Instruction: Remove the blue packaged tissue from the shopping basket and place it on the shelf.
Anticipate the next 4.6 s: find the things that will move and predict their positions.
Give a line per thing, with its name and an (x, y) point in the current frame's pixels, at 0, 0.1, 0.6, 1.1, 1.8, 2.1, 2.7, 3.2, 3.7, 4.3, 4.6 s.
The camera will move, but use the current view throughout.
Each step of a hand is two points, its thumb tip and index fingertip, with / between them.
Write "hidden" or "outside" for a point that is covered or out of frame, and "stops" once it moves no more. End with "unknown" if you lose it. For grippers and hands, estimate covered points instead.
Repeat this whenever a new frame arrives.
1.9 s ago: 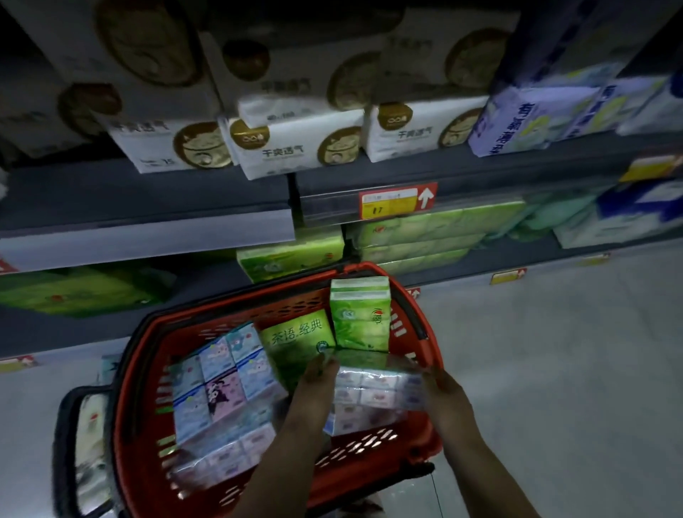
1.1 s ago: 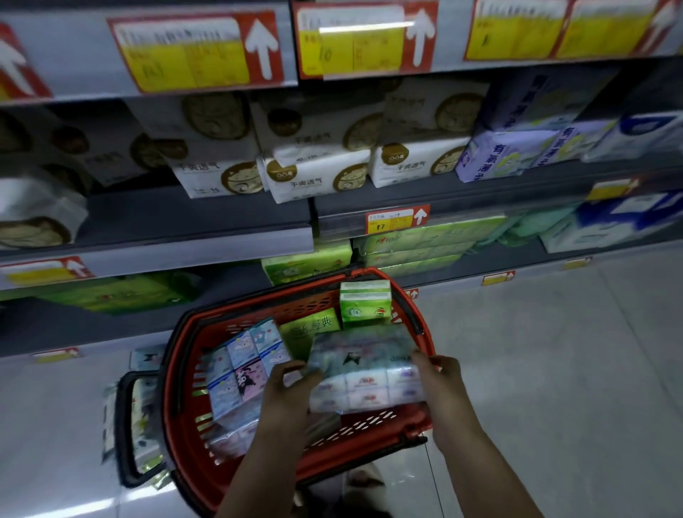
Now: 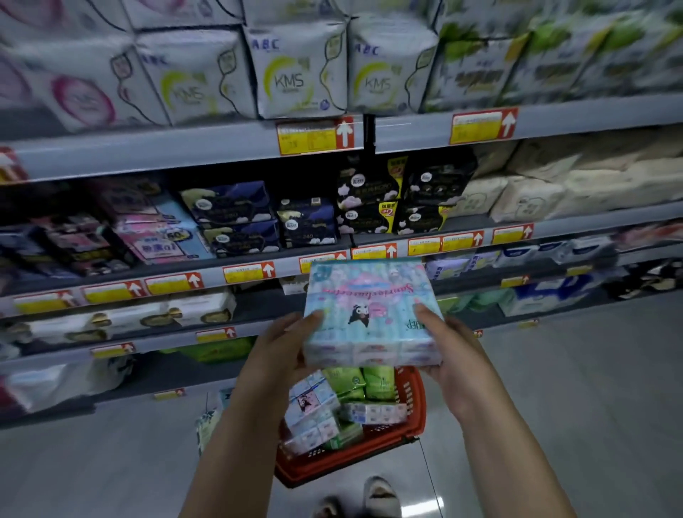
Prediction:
blue Sanrio characters tissue pack: (371, 310) (374, 297) (404, 214) (446, 84) (301, 40) hidden hidden outside outside outside outside
left hand: (325, 313)/(316, 312) (323, 294)/(313, 296) (318, 220)/(321, 223) (273, 81)/(329, 109) (115, 120)/(208, 86) unknown
right hand: (414, 303)/(417, 306) (423, 290)/(425, 295) (519, 184)/(484, 203) (681, 26)/(549, 92) unknown

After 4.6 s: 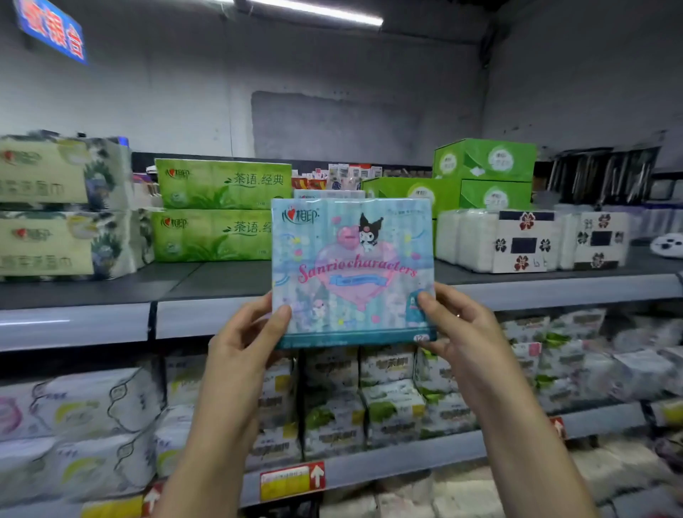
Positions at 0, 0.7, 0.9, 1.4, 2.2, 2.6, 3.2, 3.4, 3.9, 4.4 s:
blue Sanrio characters tissue pack: (353, 272) (347, 197) (343, 196) (336, 196) (333, 204) (334, 212) (332, 224) stops
left hand: (285, 308)/(291, 296) (302, 221)/(306, 206) (303, 222)/(306, 211) (298, 217)/(305, 212) (298, 224)/(299, 223) (297, 231)/(297, 233) (296, 240)/(290, 246) (297, 241)/(290, 249) stops
right hand: (419, 296)/(411, 284) (378, 220)/(379, 211) (375, 216)/(374, 204) (359, 214)/(362, 214) (360, 218)/(373, 217) (363, 226)/(373, 224) (367, 238)/(365, 234) (366, 233)/(365, 232) (369, 230)/(361, 216) (370, 231)/(361, 216)

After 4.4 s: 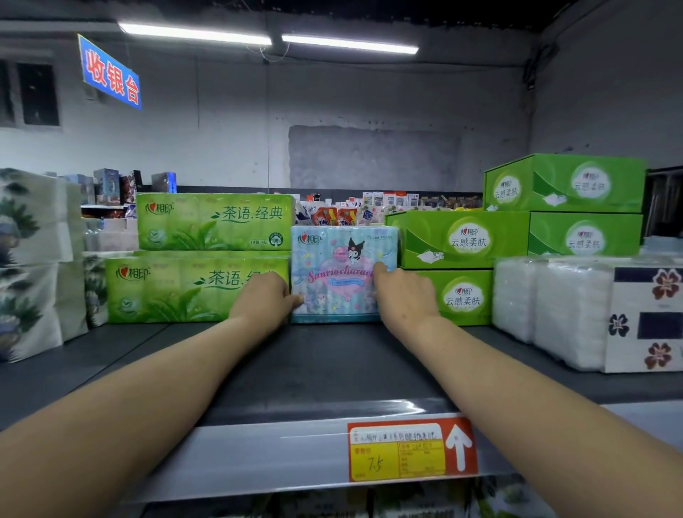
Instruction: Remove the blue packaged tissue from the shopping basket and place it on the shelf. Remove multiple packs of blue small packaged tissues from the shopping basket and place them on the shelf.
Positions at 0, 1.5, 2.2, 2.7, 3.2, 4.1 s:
left hand: (300, 296)/(284, 311) (213, 448)/(250, 427) outside unknown
right hand: (393, 286)/(381, 263) (533, 380)/(519, 380) outside outside outside outside

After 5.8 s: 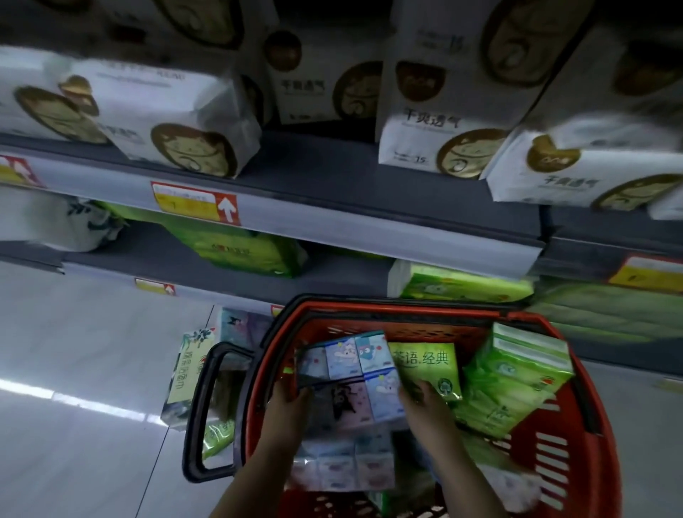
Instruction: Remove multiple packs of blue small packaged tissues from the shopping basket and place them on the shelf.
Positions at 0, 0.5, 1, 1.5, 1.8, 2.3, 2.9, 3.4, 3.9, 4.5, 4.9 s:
blue and pink pocket tissue multipack: (349, 386) (349, 387) (356, 390) (375, 392) (400, 385) hidden hidden hidden hidden hidden hidden
left hand: (312, 388)/(308, 383) (318, 397)/(316, 393) (320, 401)/(316, 400) (318, 413)/(309, 400) (302, 432)/(295, 409) unknown
right hand: (396, 380)/(403, 380) (373, 386)/(382, 385) (384, 391)/(396, 385) (429, 389)/(454, 378) (497, 396)/(496, 364) unknown

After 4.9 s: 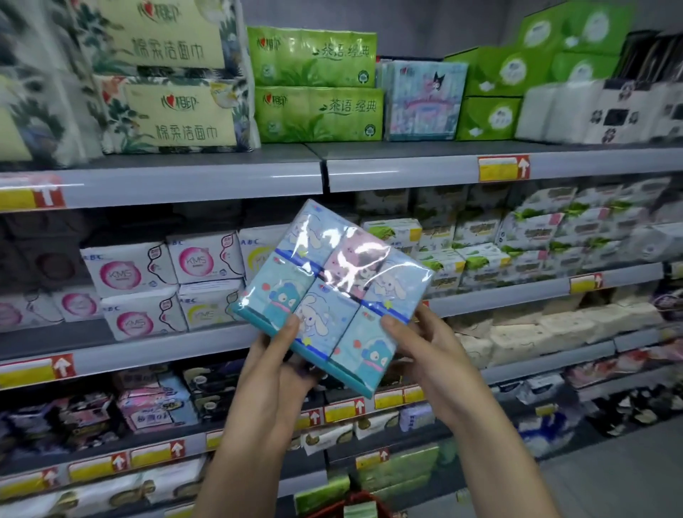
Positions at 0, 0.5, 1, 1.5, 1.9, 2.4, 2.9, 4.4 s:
blue and pink pocket tissue multipack: (334, 296) (453, 295) (493, 244) (443, 210) (442, 188) (482, 143) (538, 80) (441, 93)
left hand: (298, 316)/(299, 297) (403, 312)/(384, 313) (450, 274)/(420, 272) (399, 232)/(379, 228) (416, 211)/(380, 211) (453, 163)/(430, 169) (505, 96)/(481, 102) (410, 117)/(397, 112)
right hand: (380, 323)/(382, 302) (518, 305)/(503, 274) (565, 242)/(558, 212) (502, 204)/(501, 181) (496, 184)/(495, 162) (531, 141)/(519, 124) (594, 74)/(542, 75) (466, 89)/(464, 78)

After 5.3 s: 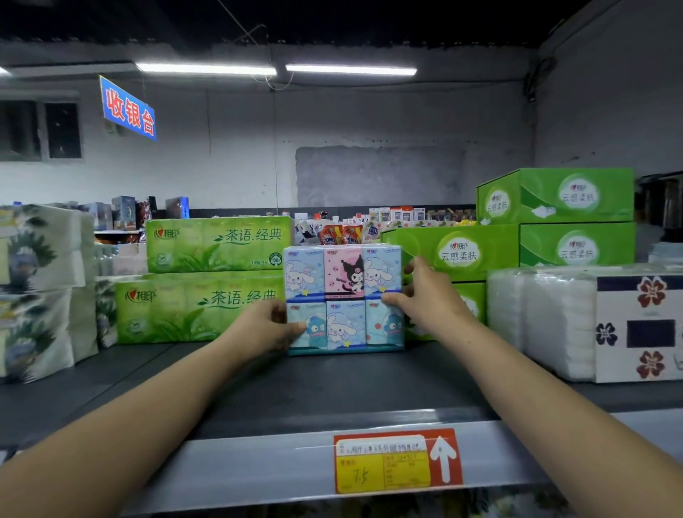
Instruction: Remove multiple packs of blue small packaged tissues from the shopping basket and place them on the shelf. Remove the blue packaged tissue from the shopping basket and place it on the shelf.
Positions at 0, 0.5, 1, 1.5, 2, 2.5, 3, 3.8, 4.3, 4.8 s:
left hand: (307, 327)/(301, 322) (312, 326)/(283, 281) (275, 272)/(260, 268) (293, 335)/(301, 335) (251, 445)/(276, 439) outside outside outside outside outside
right hand: (380, 293)/(401, 273) (389, 276)/(411, 260) (413, 251)/(423, 260) (483, 341)/(464, 341) (546, 427)/(522, 418) (502, 502)/(476, 494) outside outside outside outside

